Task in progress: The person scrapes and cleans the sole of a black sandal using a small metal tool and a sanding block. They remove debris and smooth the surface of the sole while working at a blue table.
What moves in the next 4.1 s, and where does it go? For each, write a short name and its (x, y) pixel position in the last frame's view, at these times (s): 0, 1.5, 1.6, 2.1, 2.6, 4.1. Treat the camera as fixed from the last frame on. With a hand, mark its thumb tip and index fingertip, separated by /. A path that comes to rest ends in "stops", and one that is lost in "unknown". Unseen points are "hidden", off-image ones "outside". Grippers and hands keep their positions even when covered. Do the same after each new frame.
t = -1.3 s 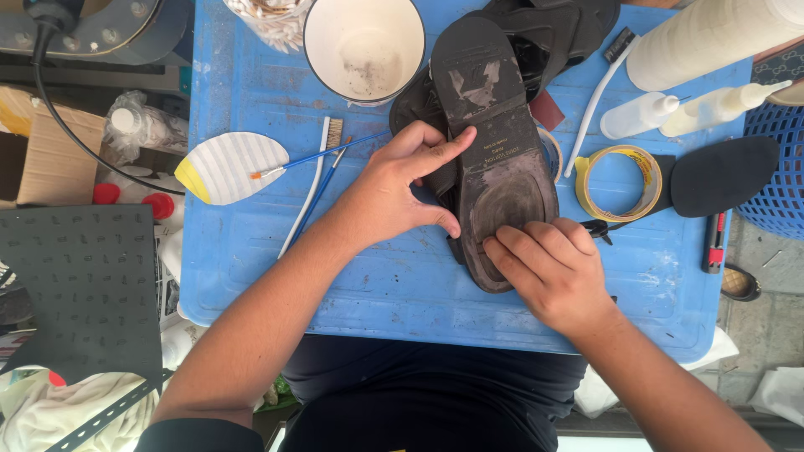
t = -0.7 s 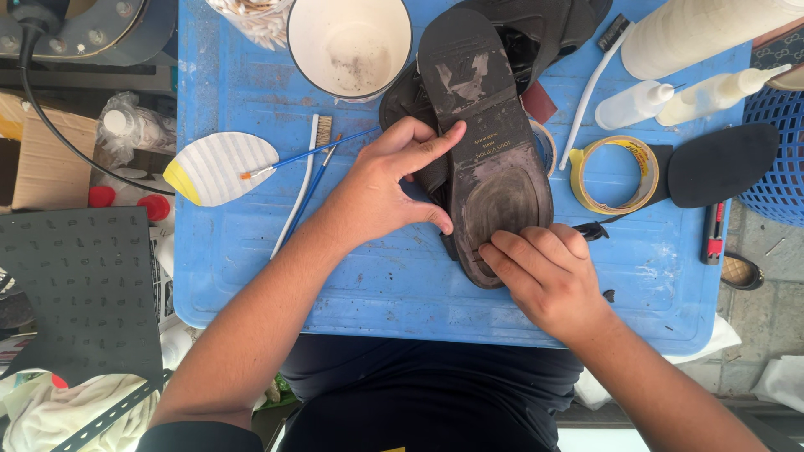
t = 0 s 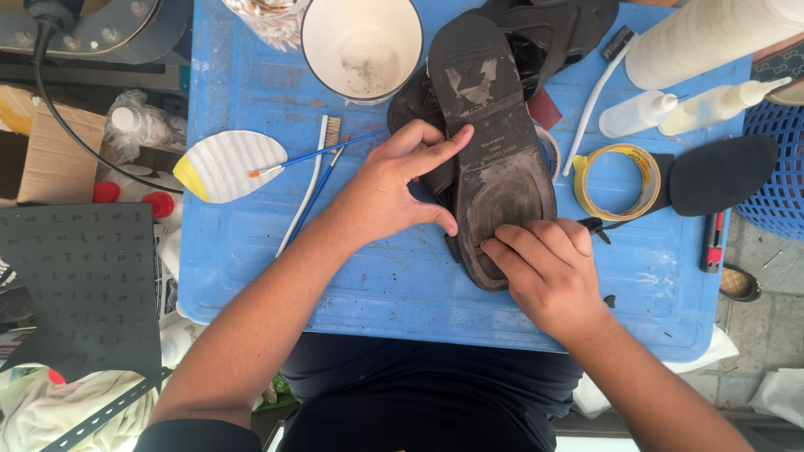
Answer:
left hand: (455, 241)/(478, 131) (455, 238)/(480, 131) (455, 239)/(480, 132) (455, 238)/(479, 131) (456, 237)/(480, 130) (482, 268)/(419, 204)
right hand: (509, 258)/(487, 241) (510, 277)/(493, 256) (511, 279)/(493, 255) (504, 257)/(485, 231) (513, 285)/(498, 266) (582, 230)/(595, 235)

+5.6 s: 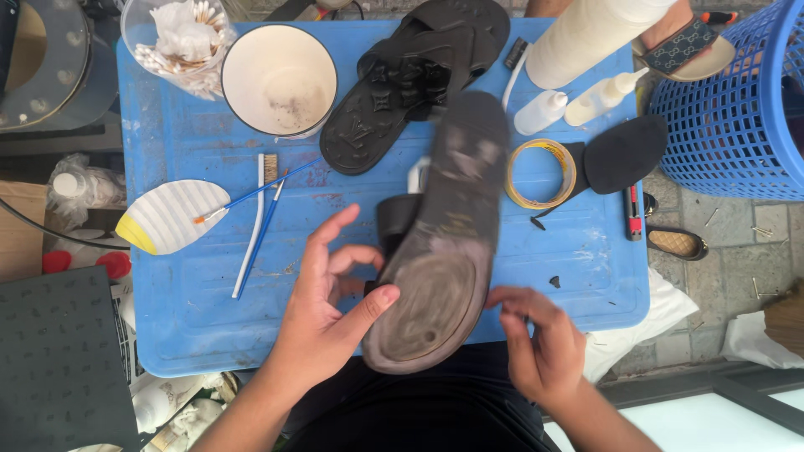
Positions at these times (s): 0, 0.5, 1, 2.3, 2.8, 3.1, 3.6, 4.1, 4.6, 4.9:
black sandal with worn, sanded sole: (447, 232) (498, 263) (485, 243) (485, 236) (483, 229) (488, 230) (490, 229) (485, 233) stops
small black-handled metal tool: (525, 275) (547, 321) (502, 242) (427, 245) (439, 242) (446, 240) (457, 236) hidden hidden hidden
left hand: (395, 292)/(352, 210) (453, 234)/(446, 201) (398, 307)/(416, 187) (407, 299)/(422, 194) (407, 295)/(415, 190) stops
right hand: (508, 310)/(515, 303) (517, 305)/(525, 297) (483, 239)/(489, 230) (417, 253)/(412, 234) (416, 238)/(414, 219) (409, 241)/(407, 231) (418, 243)/(408, 224) (427, 218)/(429, 209) (419, 234)/(420, 221) (417, 256)/(413, 229)

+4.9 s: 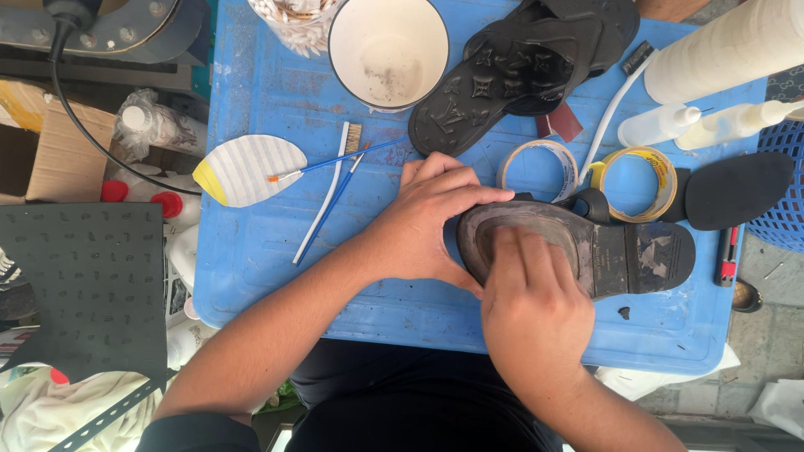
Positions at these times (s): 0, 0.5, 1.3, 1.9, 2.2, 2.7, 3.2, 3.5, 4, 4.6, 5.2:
small black-handled metal tool: hidden (524, 240) (537, 240) (527, 248) (523, 252) (552, 245) (534, 251) (535, 249) (544, 248) (550, 250) hidden
right hand: (502, 262)/(505, 234) (513, 246)/(521, 230) (523, 244)/(516, 228) (517, 241)/(504, 226) (497, 253)/(497, 240) (511, 234)/(520, 222) (498, 229)/(511, 225) (499, 228)/(514, 223) (510, 226)/(522, 221) (524, 243)/(528, 225) (528, 239)/(523, 223)

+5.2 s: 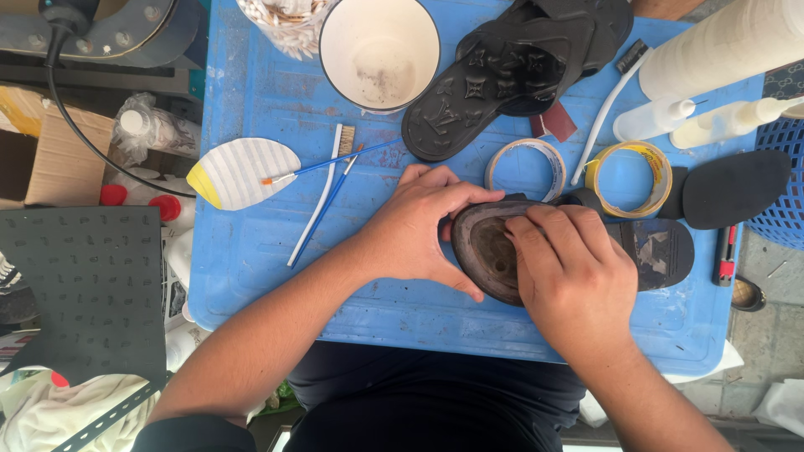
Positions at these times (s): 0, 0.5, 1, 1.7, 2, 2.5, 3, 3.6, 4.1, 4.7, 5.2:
right hand: (519, 235)/(514, 220) (516, 268)/(494, 251) (517, 252)/(498, 235) (513, 265)/(494, 244) (516, 256)/(506, 240) (513, 234)/(508, 219) (523, 239)/(507, 218) (554, 238)/(544, 218) (535, 235)/(525, 216) (523, 231)/(518, 218) (528, 223)/(532, 212)

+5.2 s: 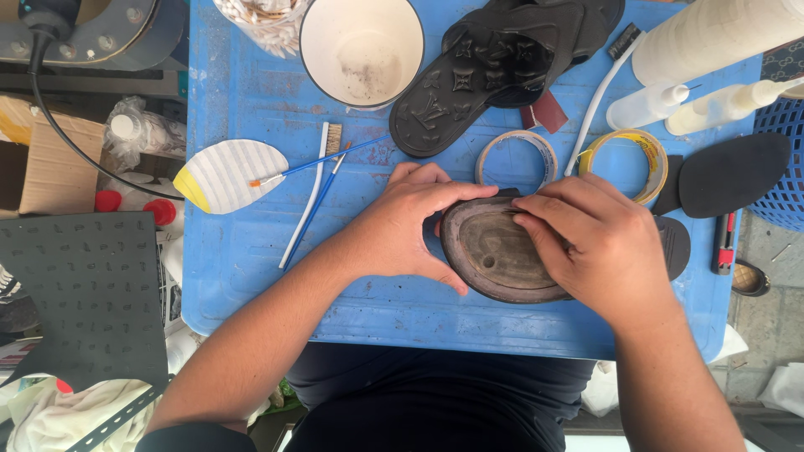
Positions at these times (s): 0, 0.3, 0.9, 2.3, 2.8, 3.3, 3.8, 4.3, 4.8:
right hand: (518, 218)/(521, 206) (503, 218)/(504, 205) (525, 215)/(528, 203) (502, 212)/(500, 203) (501, 215)/(485, 208) (489, 218)/(467, 206) (507, 216)/(495, 205) (494, 216)/(482, 208) (483, 234)/(464, 213)

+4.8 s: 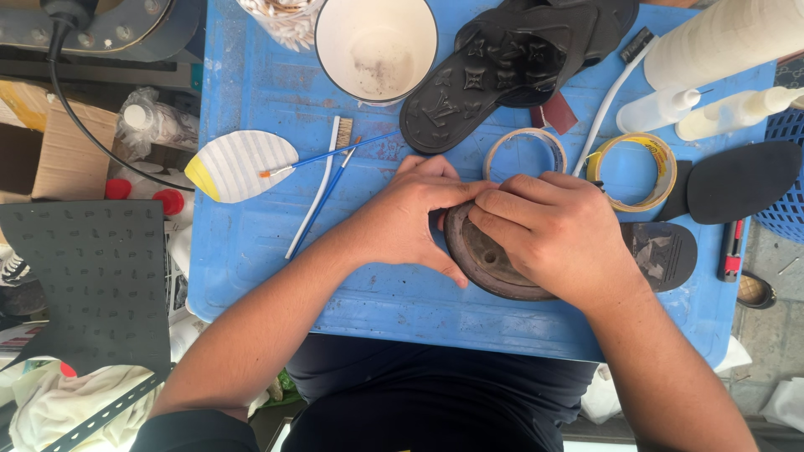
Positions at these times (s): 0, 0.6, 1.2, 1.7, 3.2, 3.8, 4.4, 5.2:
small black-handled metal tool: (559, 193) hidden hidden (569, 237) hidden hidden (543, 219) (545, 217)
left hand: (460, 290)/(495, 187) (460, 287)/(506, 188) (463, 289)/(509, 189) (456, 289)/(510, 194) (464, 291)/(511, 193) (463, 288)/(508, 194) stops
right hand: (494, 232)/(477, 211) (496, 236)/(483, 222) (490, 231)/(485, 216) (504, 277)/(482, 250) (498, 259)/(481, 230) (499, 258)/(480, 234) (504, 269)/(483, 243) (507, 268)/(487, 242)

